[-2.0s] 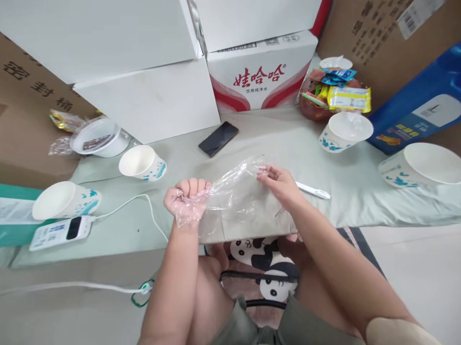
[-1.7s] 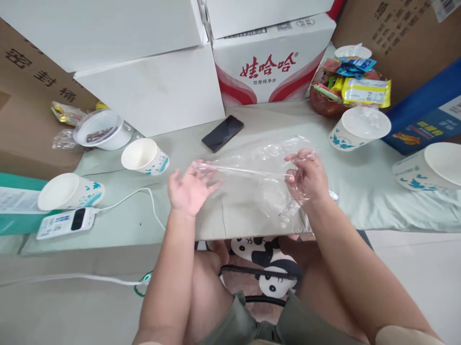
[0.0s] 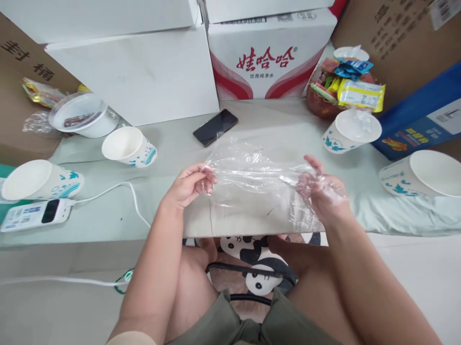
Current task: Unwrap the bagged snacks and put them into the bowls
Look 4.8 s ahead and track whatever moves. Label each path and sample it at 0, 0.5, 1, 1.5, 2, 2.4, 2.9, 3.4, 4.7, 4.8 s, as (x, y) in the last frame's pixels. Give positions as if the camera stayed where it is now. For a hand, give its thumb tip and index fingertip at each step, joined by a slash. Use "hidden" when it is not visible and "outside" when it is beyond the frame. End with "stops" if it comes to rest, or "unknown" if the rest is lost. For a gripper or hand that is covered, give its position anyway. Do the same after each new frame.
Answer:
clear plastic wrap sheet: (256, 177) (248, 197) (249, 201) (245, 208) (247, 215) (261, 197) (271, 205) (279, 218) (269, 197) (266, 194)
left hand: (211, 176)/(211, 174) (217, 172)/(213, 161) (209, 179)/(204, 185) (181, 189)/(191, 193) (222, 210)/(230, 184) (228, 179)/(228, 160) (259, 210)/(265, 174) unknown
right hand: (306, 184)/(307, 195) (292, 209)/(272, 216) (300, 205)/(286, 210) (296, 193)/(296, 203) (271, 208)/(270, 209) (275, 189)/(288, 191) (291, 185)/(291, 188) (293, 194)/(269, 191) (273, 191)/(285, 168) (273, 189)/(280, 176)

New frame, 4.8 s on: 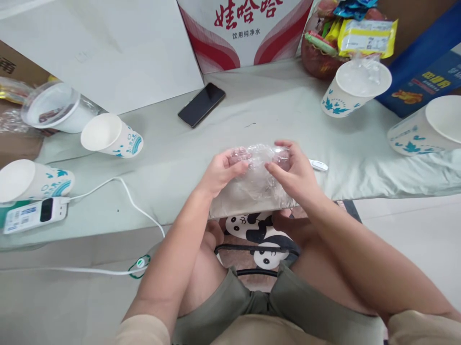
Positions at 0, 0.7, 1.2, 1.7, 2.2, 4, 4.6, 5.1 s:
clear plastic wrap sheet: (258, 168) (251, 169) (253, 174) (256, 179) (249, 160) hidden (372, 94) (372, 94)
left hand: (246, 158)/(250, 156) (247, 166)/(246, 159) (221, 150)/(225, 157) (235, 161)/(234, 148) (252, 164)/(248, 158) unknown
right hand: (266, 162)/(273, 148) (260, 168)/(264, 165) (282, 161)/(273, 178) (263, 180)/(264, 180) (287, 147)/(275, 152) (376, 113)/(367, 118) (292, 121)/(310, 147) (203, 165)/(227, 177)

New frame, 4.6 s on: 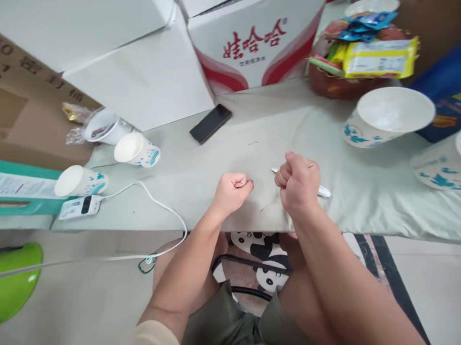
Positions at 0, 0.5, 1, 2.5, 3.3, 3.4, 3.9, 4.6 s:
small paper bowl with blue print: (135, 149) (135, 149) (135, 149) (135, 149) (161, 146) (181, 148) (205, 152) (191, 161)
clear plastic bowl: (99, 126) (99, 126) (99, 126) (97, 137) (226, 166) (251, 161) (274, 137) (239, 155)
plastic-wrapped dark brown snack pack: (102, 130) (102, 130) (102, 130) (92, 136) (225, 173) (249, 165) (269, 147) (236, 164)
left hand: (252, 183)/(231, 188) (165, 188)/(150, 198) (119, 176)/(124, 179) (105, 180)/(107, 186) (166, 169)/(164, 167) (182, 173)/(180, 170) (205, 171)/(204, 169) (193, 197)/(186, 213)
right hand: (281, 150)/(300, 176) (201, 182)/(221, 195) (115, 158)/(121, 155) (99, 133)/(104, 137) (256, 188)/(245, 191) (279, 188)/(268, 190) (299, 172)/(284, 173) outside/(225, 341)

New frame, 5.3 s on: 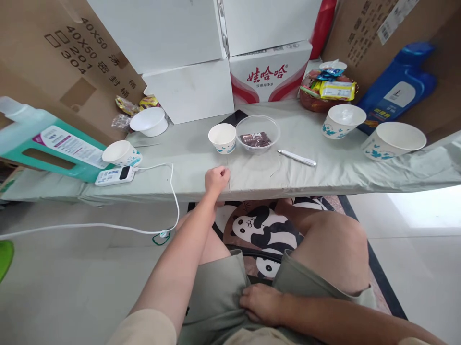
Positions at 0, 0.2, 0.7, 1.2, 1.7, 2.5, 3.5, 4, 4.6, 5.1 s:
white plastic bowl: (149, 122) (149, 122) (149, 122) (149, 122) (149, 122) (146, 125) (202, 119) stops
bunch of plastic-wrapped yellow snacks: (125, 110) (125, 110) (125, 110) (125, 110) (125, 110) (125, 110) (125, 110) (131, 121) (140, 135) (140, 142)
left hand: (225, 171)/(222, 178) (226, 170)/(224, 178) (226, 171)/(226, 179) (226, 172)/(227, 178) (219, 165)/(215, 173) (152, 156)/(155, 165) (155, 160)/(152, 158) (154, 158)/(153, 157) (154, 160)/(149, 158) (154, 155)/(141, 150)
right hand: (248, 317)/(244, 313) (243, 304)/(239, 304) (234, 275)/(242, 277) (240, 281)/(241, 281) (236, 248)/(233, 255) (153, 135)/(147, 133) (123, 120)/(129, 120) unknown

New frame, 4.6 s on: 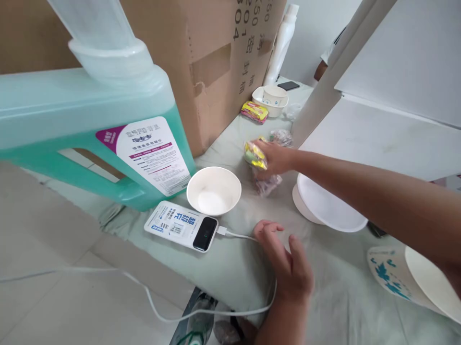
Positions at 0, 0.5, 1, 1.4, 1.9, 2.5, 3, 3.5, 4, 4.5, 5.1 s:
small paper bowl with blue print: (411, 278) (411, 278) (411, 278) (411, 278) (411, 278) (411, 278) (411, 278) (432, 252) outside outside outside
white plastic bowl: (326, 204) (326, 204) (326, 204) (326, 204) (326, 204) (326, 204) (326, 204) (326, 204) (326, 204) (326, 204) (358, 192)
bunch of plastic-wrapped yellow snacks: (259, 163) (276, 188) (275, 192) (295, 225) (333, 247) (336, 244) stops
left hand: (287, 238)/(287, 234) (296, 233)/(277, 209) (290, 230)/(271, 207) (305, 238)/(304, 231) (375, 277)/(381, 281) outside outside outside outside outside outside
right hand: (256, 177)/(244, 149) (265, 143)/(261, 126) (247, 160)/(252, 158) (256, 207)/(250, 187) (300, 239)/(277, 219) outside outside outside outside outside (374, 193)/(389, 193)

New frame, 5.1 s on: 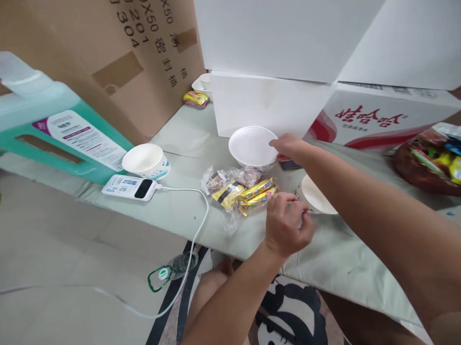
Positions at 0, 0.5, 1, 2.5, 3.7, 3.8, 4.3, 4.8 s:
plastic-wrapped dark brown snack pack: hidden hidden (364, 214) (330, 228) (327, 235) (326, 234) (300, 203) (306, 217)
white plastic bowl: (254, 148) (198, 138) stops
white utility knife: (433, 258) (433, 258) (433, 258) (433, 258) (409, 269) (390, 271) (353, 272) (380, 263)
left hand: (302, 214)/(308, 212) (289, 207)/(294, 206) (349, 226)/(353, 224) (360, 251)/(345, 221) (350, 255)/(340, 238) (349, 255)/(339, 236) (332, 230)/(307, 209) (338, 240)/(310, 220)
right hand: (265, 146)/(272, 144) (238, 141)/(239, 138) (398, 224)/(379, 209) (414, 254)/(400, 248) (405, 274)/(388, 272) (390, 276)/(373, 276) (357, 287)/(354, 300) (394, 273)/(381, 267)

